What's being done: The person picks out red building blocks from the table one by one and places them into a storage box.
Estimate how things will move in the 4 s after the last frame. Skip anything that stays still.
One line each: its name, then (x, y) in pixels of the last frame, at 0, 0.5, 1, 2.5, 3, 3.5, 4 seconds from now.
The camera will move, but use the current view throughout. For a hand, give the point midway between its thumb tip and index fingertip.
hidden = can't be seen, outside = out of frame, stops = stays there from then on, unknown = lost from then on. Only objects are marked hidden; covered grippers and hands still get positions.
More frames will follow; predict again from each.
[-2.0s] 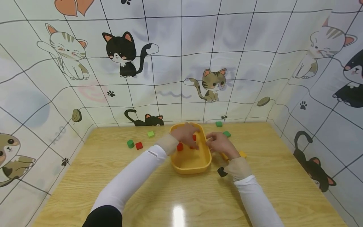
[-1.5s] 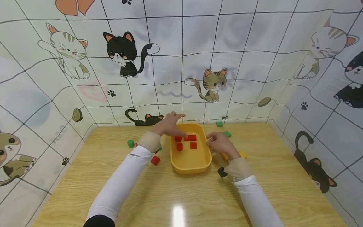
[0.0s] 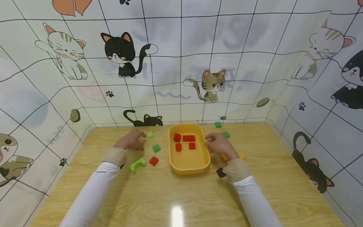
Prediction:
red square block: hidden hidden hidden (164, 134) (179, 135) (189, 143) (196, 151)
left hand: (147, 144) (142, 147) (141, 147) (168, 137) (181, 139) (189, 145) (197, 151)

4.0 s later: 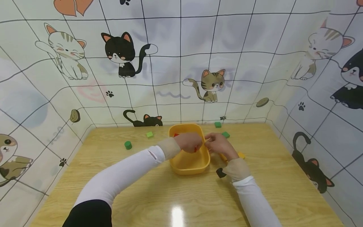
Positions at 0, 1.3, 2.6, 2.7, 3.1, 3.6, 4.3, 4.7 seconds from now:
left hand: (197, 150) (201, 161) (181, 136) (177, 136) (166, 145) (163, 159) (158, 163) (156, 159)

